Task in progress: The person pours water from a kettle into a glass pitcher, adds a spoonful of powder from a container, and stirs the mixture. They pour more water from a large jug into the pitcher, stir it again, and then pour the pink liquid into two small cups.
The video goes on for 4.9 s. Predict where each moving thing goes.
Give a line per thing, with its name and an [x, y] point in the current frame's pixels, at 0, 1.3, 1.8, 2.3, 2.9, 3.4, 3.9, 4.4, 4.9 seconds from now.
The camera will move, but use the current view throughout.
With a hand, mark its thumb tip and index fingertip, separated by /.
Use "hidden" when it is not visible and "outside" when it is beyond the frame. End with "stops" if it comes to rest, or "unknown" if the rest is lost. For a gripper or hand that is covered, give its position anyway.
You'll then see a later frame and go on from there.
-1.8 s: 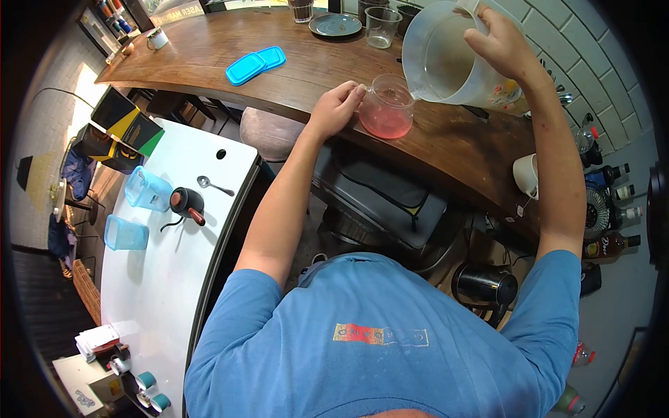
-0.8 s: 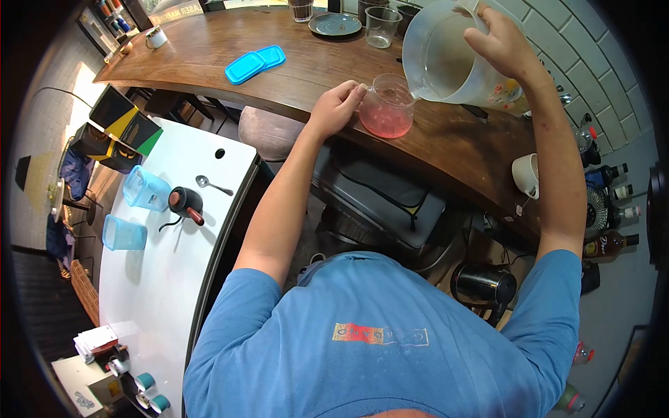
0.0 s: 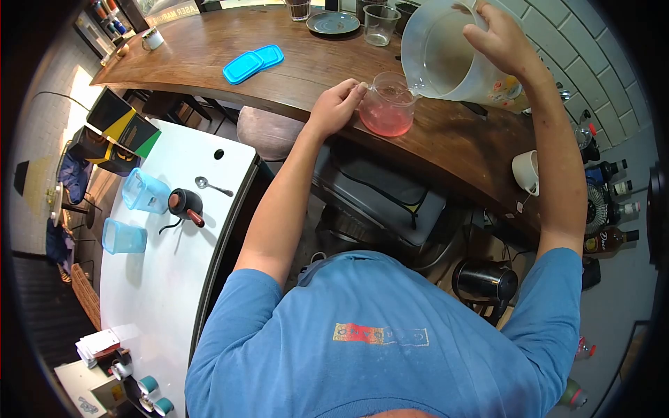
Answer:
large translucent plastic jug with flower print: [466, 51] [417, 47] [410, 48] stops
small glass pitcher with handle: [387, 106] [308, 132] [315, 142] [314, 184] [207, 333] [185, 371] [156, 337] [150, 324] [144, 319]
left hand: [363, 84]/[362, 94] [265, 136]/[278, 151] [280, 150]/[289, 164] [278, 206]/[293, 218] [198, 359]/[215, 356] [188, 389]/[195, 384] [164, 355]/[170, 352] [156, 341]/[162, 339] [151, 334]/[159, 331]
right hand: [470, 30]/[474, 15] [469, 5]/[456, 5] [450, 79]/[476, 65] [337, 197]/[329, 148] [234, 338]/[200, 299] [204, 379]/[173, 351] [167, 341]/[143, 324] [161, 327]/[139, 314] [153, 318]/[133, 306]

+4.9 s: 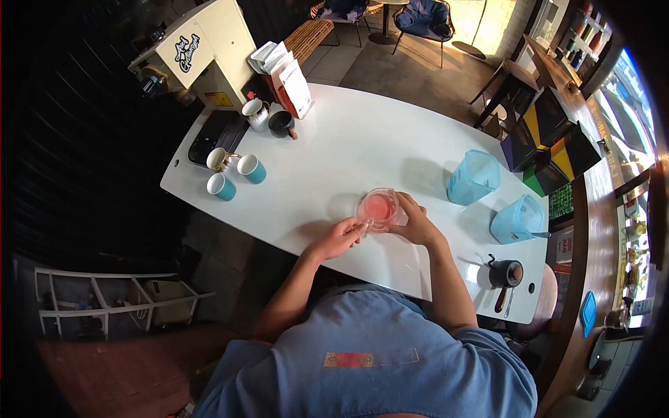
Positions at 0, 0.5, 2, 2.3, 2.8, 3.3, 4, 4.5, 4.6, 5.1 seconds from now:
small glass pitcher with handle: [379, 209] [379, 205] [385, 207] [385, 204] [387, 201] [371, 202] [361, 196] [373, 201] [379, 195] [374, 194]
left hand: [363, 223]/[365, 231] [329, 217]/[335, 226] [325, 223]/[331, 232] [325, 229]/[332, 238] [301, 256]/[311, 262] [290, 242]/[303, 246] [266, 232]/[280, 238] [277, 223]/[290, 231] [276, 223]/[289, 231] [288, 228]/[297, 234]
right hand: [385, 228]/[392, 189] [396, 219]/[407, 188] [415, 205]/[416, 212] [409, 207]/[410, 197] [401, 187]/[402, 173] [387, 187]/[386, 165] [376, 181]/[374, 162] [387, 184]/[386, 165] [390, 180]/[391, 163] [387, 181]/[390, 161]

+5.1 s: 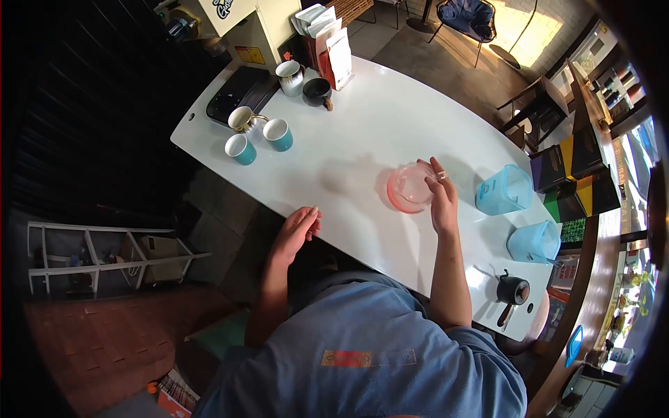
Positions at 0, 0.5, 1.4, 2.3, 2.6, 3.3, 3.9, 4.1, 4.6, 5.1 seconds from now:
small glass pitcher with handle: [412, 187] [421, 185] [436, 204] [455, 222] [459, 220] [455, 222] [468, 243] [476, 248] [497, 266] [520, 268]
teal cup with white inside: [278, 134] [278, 134] [278, 134] [278, 134] [278, 134] [278, 134] [279, 133] [304, 135] [389, 177] [436, 235]
left hand: [314, 207]/[322, 215] [311, 212]/[317, 220] [326, 210]/[330, 219] [357, 203]/[358, 212] [355, 195]/[354, 203] [302, 141]/[265, 139] [300, 132]/[272, 131] [321, 139]/[303, 124] [393, 198]/[398, 158] [428, 255]/[437, 212]
right hand: [429, 178]/[433, 157] [439, 176]/[442, 155] [454, 193]/[456, 173] [476, 220]/[483, 201] [478, 218]/[485, 200] [478, 218]/[484, 199] [489, 245]/[499, 229] [497, 251]/[497, 238] [528, 268]/[531, 245] [542, 264]/[550, 239]

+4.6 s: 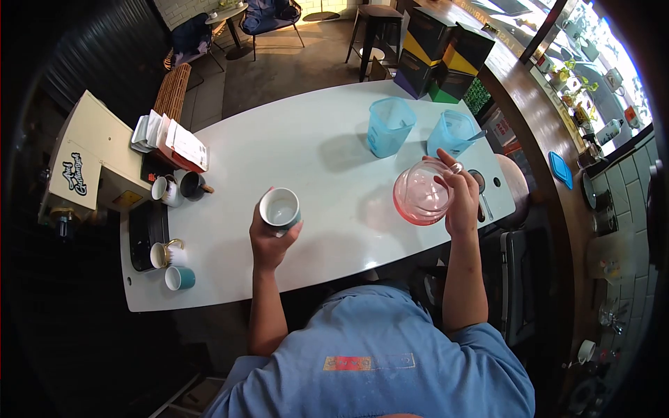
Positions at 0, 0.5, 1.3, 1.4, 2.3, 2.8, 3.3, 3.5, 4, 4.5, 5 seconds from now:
small glass pitcher with handle: [423, 192] [443, 176] [438, 166] [436, 167] [423, 173] [412, 176] [405, 182] [402, 189] [392, 196] [377, 201] [369, 198]
teal cup with white inside: [280, 211] [362, 217] [404, 216] [403, 219] [399, 225] [398, 222] [393, 223] [391, 227] [382, 231] [372, 236] [366, 236]
left hand: [299, 221]/[277, 190] [363, 235]/[340, 199] [400, 231]/[376, 196] [400, 234]/[375, 199] [396, 238]/[370, 204] [399, 235]/[371, 200] [398, 235]/[367, 204] [396, 237]/[365, 208] unknown
right hand: [449, 170]/[438, 149] [457, 156]/[447, 130] [448, 143]/[430, 128] [445, 146]/[427, 128] [431, 156]/[416, 141] [417, 164]/[390, 124] [407, 179]/[387, 153] [406, 187]/[382, 158] [396, 195]/[367, 168] [381, 198]/[351, 176] [374, 195]/[345, 176]

